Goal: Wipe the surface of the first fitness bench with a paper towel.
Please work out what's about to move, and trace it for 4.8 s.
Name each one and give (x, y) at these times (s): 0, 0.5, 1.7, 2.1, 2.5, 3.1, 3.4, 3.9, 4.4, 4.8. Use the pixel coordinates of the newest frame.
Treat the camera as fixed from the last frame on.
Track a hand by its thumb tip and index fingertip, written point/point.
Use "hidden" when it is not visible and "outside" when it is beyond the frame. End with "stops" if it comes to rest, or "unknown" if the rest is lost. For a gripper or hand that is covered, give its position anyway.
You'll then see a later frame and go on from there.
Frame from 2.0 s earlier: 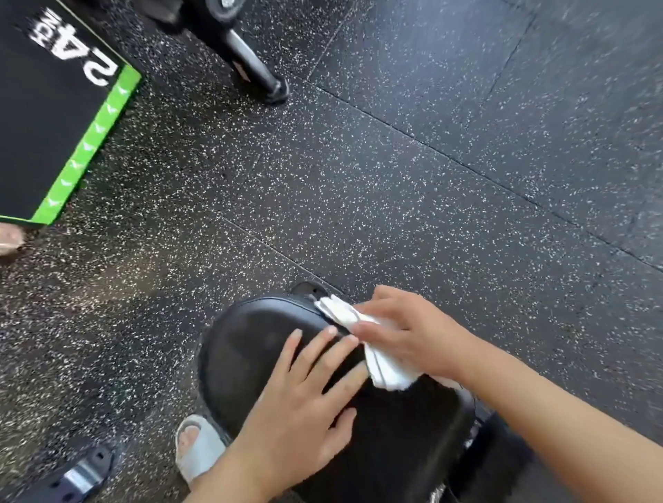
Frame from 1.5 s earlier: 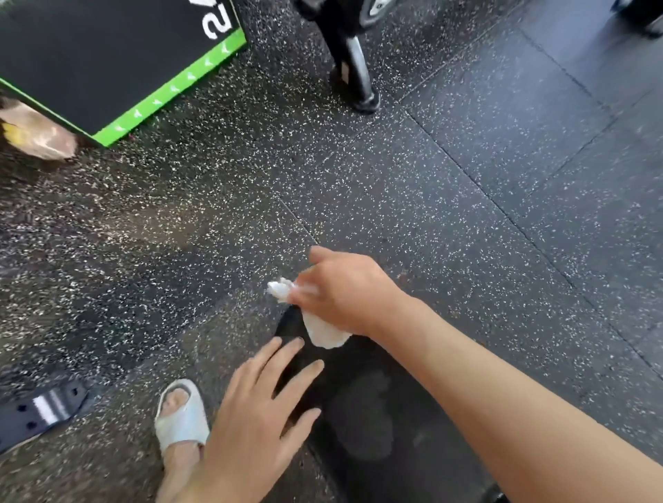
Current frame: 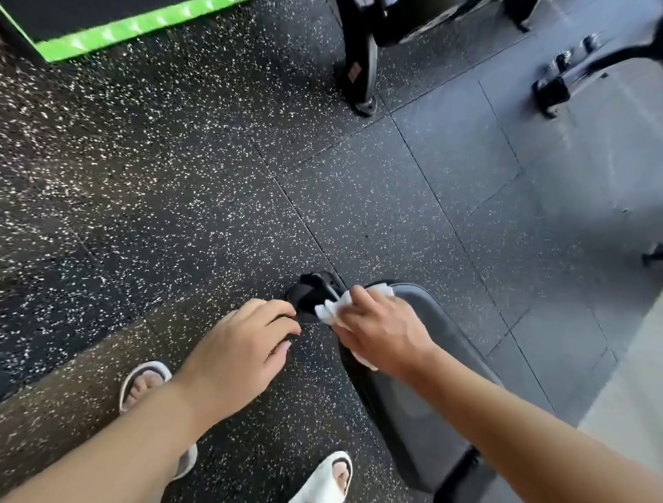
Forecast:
white paper towel: (340, 306) (399, 359) (476, 397) (447, 470) (404, 464) (405, 473) (372, 411) (427, 498) (357, 388) (414, 483)
left hand: (286, 344)/(297, 334) (336, 363)/(349, 353) (415, 366)/(436, 373) (438, 432)/(455, 446) (439, 437)/(454, 445) (439, 438)/(454, 449) (439, 436)/(453, 445) (439, 440)/(454, 449) stops
right hand: (341, 322)/(353, 317) (398, 371)/(411, 369) (474, 399)/(485, 398) (441, 463)/(457, 473) (405, 459)/(412, 469) (404, 481)/(403, 481) (371, 414)/(371, 418) outside (359, 402)/(355, 391) (415, 493)/(406, 491)

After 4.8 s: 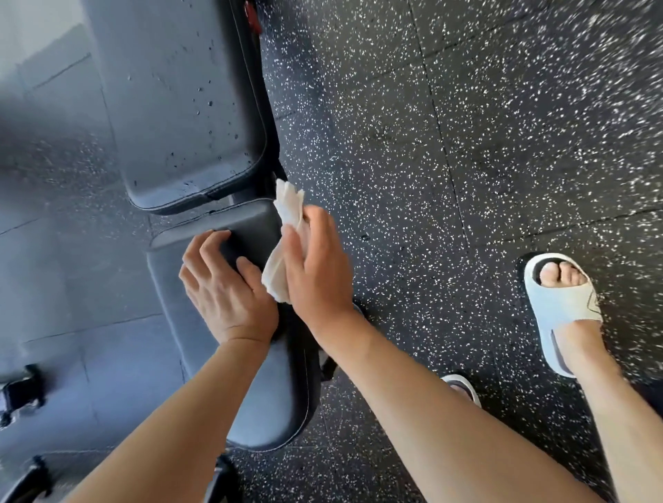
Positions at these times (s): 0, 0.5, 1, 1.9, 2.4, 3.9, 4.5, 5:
white paper towel: (286, 233) (306, 290) (209, 187) (135, 212) (180, 194) (123, 167) (114, 135) (188, 183)
left hand: (241, 267)/(229, 238) (242, 264)/(228, 238) (244, 262)/(228, 241) (247, 259)/(234, 238) (190, 252)/(177, 232) (196, 222)/(194, 221) (194, 221)/(198, 218) (192, 225)/(163, 240)
right hand: (288, 227)/(299, 219) (303, 274)/(305, 264) (216, 192)/(208, 173) (128, 213)/(122, 205) (183, 190)/(155, 192) (112, 166)/(105, 159) (110, 136)/(98, 130) (189, 179)/(177, 179)

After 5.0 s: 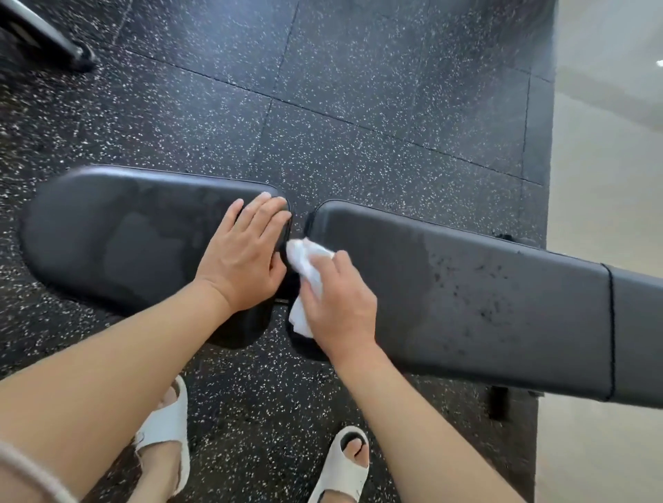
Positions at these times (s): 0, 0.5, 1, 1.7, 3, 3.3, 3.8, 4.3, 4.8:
white paper towel: (306, 275) (369, 234) (386, 306) (393, 316) (415, 209) (401, 212) (460, 218) (358, 181) (404, 212)
left hand: (274, 254)/(281, 214) (276, 252)/(279, 210) (274, 249)/(279, 209) (334, 243)/(341, 211) (363, 233)/(359, 205) stops
right hand: (308, 279)/(315, 266) (369, 234)/(379, 219) (392, 306)/(393, 293) (397, 318)/(398, 305) (423, 205)/(425, 202) (406, 206)/(410, 202) (465, 214)/(469, 215) (358, 172)/(366, 185) (404, 201)/(412, 211)

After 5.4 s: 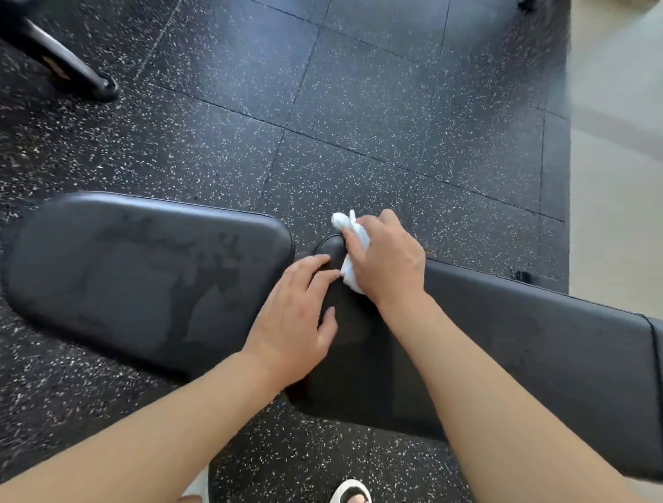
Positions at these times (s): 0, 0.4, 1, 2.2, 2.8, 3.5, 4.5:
white paper towel: (354, 244) (295, 292) (328, 256) (475, 398) (471, 347) (502, 409) (519, 286)
left hand: (328, 311)/(334, 278) (252, 323)/(268, 306) (245, 316)/(261, 300) (403, 320)/(413, 293) (406, 323)/(408, 290) stops
right hand: (346, 225)/(360, 233) (297, 290)/(306, 288) (328, 244)/(335, 243) (481, 396)/(482, 379) (481, 354)/(479, 332) (507, 411)/(502, 392) (527, 283)/(528, 277)

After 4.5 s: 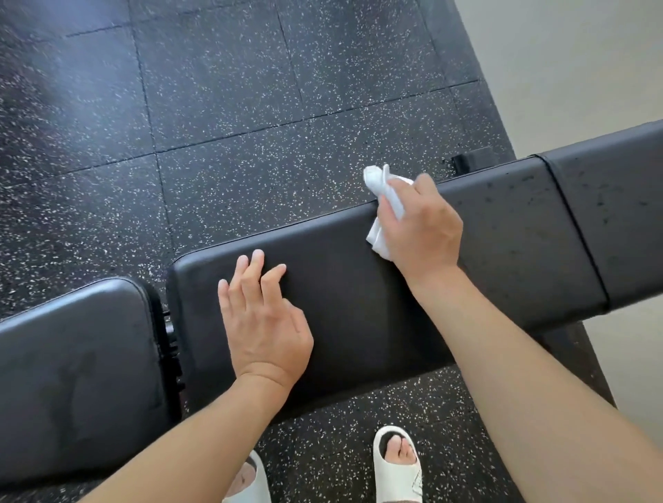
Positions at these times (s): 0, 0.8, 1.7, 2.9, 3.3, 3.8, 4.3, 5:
white paper towel: (384, 202) (482, 336) (529, 336) (484, 349) (434, 369) (575, 311) (519, 305) (463, 250)
left hand: (281, 306)/(276, 273) (375, 312)/(403, 285) (411, 308)/(445, 286) (405, 307)/(441, 287) (404, 307)/(438, 282) stops
right hand: (386, 196)/(390, 187) (487, 342)/(507, 320) (543, 343)/(539, 338) (491, 353)/(486, 355) (437, 370)/(450, 362) (585, 316)/(583, 320) (521, 306)/(538, 288) (463, 258)/(468, 221)

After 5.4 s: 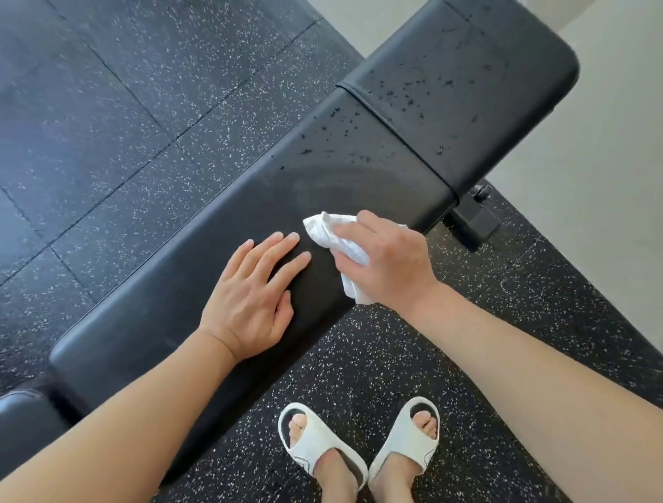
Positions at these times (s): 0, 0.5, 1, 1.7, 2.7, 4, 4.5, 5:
white paper towel: (340, 243) (263, 190) (266, 198) (268, 157) (259, 157) (302, 127) (278, 145) (286, 136)
left hand: (284, 291)/(302, 254) (285, 293)/(287, 249) (259, 276)/(262, 248) (263, 230)/(242, 208) stops
right hand: (341, 243)/(334, 222) (262, 191)/(266, 177) (267, 203)/(270, 189) (267, 157)/(273, 148) (256, 150)/(265, 146) (297, 112)/(311, 115) (268, 132)/(286, 135) (276, 124)/(291, 122)

